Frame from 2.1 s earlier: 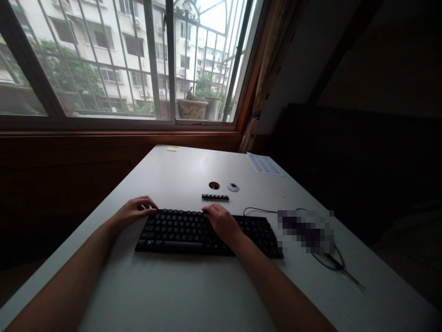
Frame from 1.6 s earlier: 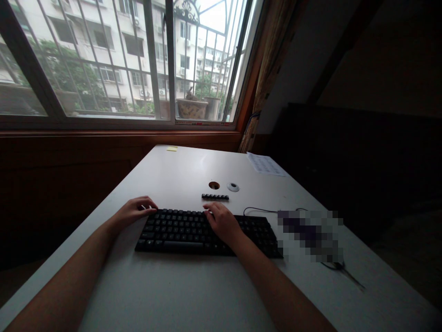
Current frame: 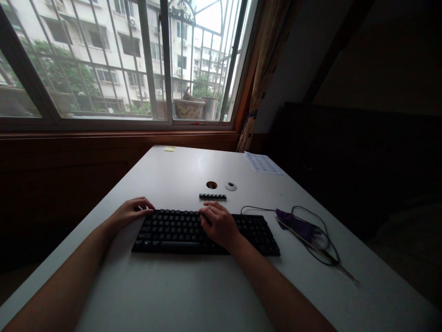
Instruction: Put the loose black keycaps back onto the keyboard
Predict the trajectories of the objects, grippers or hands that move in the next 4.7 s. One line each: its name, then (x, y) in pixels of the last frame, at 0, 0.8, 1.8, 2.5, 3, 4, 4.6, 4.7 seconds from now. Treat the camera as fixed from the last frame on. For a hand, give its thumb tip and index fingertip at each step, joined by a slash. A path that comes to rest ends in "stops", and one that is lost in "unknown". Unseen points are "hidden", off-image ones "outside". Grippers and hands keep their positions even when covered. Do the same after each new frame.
right hand: (202, 218)/(198, 215) (204, 216)/(197, 213) (199, 220)/(196, 214) (199, 220)/(196, 215) (199, 220)/(196, 216) (203, 216)/(199, 213) (211, 217)/(202, 212) (213, 218)/(201, 211)

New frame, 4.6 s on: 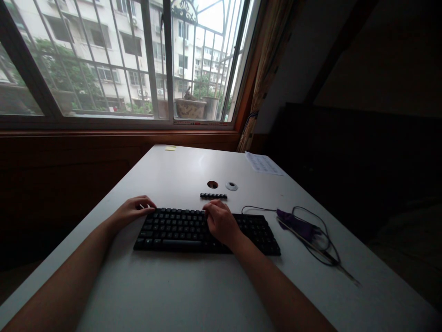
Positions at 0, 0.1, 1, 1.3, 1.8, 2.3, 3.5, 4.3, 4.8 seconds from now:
small black keycap: (202, 196) (202, 196) (202, 196) (202, 196) (202, 196) (211, 211) (207, 211) stops
right hand: (212, 216)/(203, 211) (214, 217)/(203, 211) (213, 209)/(204, 205) (209, 196)/(205, 192) (203, 195)/(199, 191) (214, 212)/(211, 211) (210, 227)/(206, 211) stops

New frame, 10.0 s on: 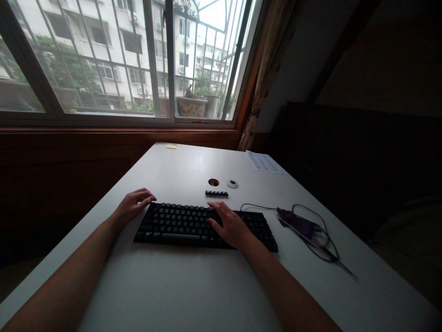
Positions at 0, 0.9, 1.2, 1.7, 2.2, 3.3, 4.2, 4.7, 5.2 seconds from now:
right hand: (212, 220)/(207, 204) (212, 222)/(205, 207) (211, 222)/(204, 207) (211, 222)/(204, 207) (210, 222)/(201, 208) (215, 212)/(213, 194) (214, 194)/(210, 186) (209, 194)/(204, 187) (211, 200)/(208, 192)

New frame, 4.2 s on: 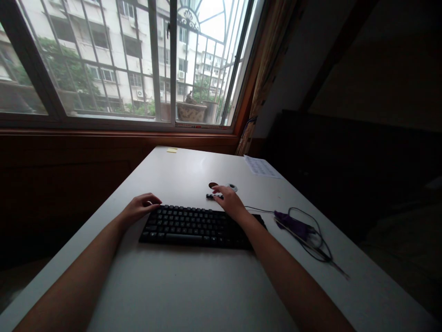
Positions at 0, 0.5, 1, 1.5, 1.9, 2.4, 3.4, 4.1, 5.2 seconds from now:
small black keycap: (208, 196) (208, 195) (210, 199) (216, 209) (215, 210) (215, 210) hidden hidden hidden
right hand: (215, 197)/(212, 190) (210, 197)/(205, 191) (212, 203)/(209, 195) (219, 211)/(216, 203) (218, 213)/(214, 205) (217, 213)/(213, 208) (247, 199)/(240, 194) (239, 208)/(228, 201) (237, 214)/(235, 214)

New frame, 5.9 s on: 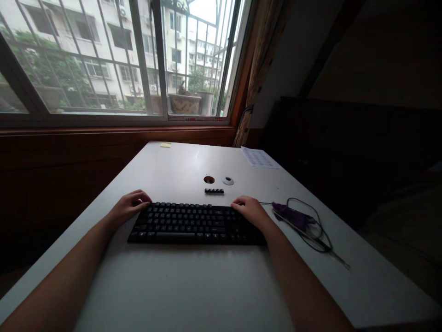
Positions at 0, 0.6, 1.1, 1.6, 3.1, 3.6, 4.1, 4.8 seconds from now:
right hand: (234, 205)/(232, 206) (219, 214)/(211, 205) (216, 216)/(210, 208) (212, 220)/(208, 207) (202, 227)/(204, 211) stops

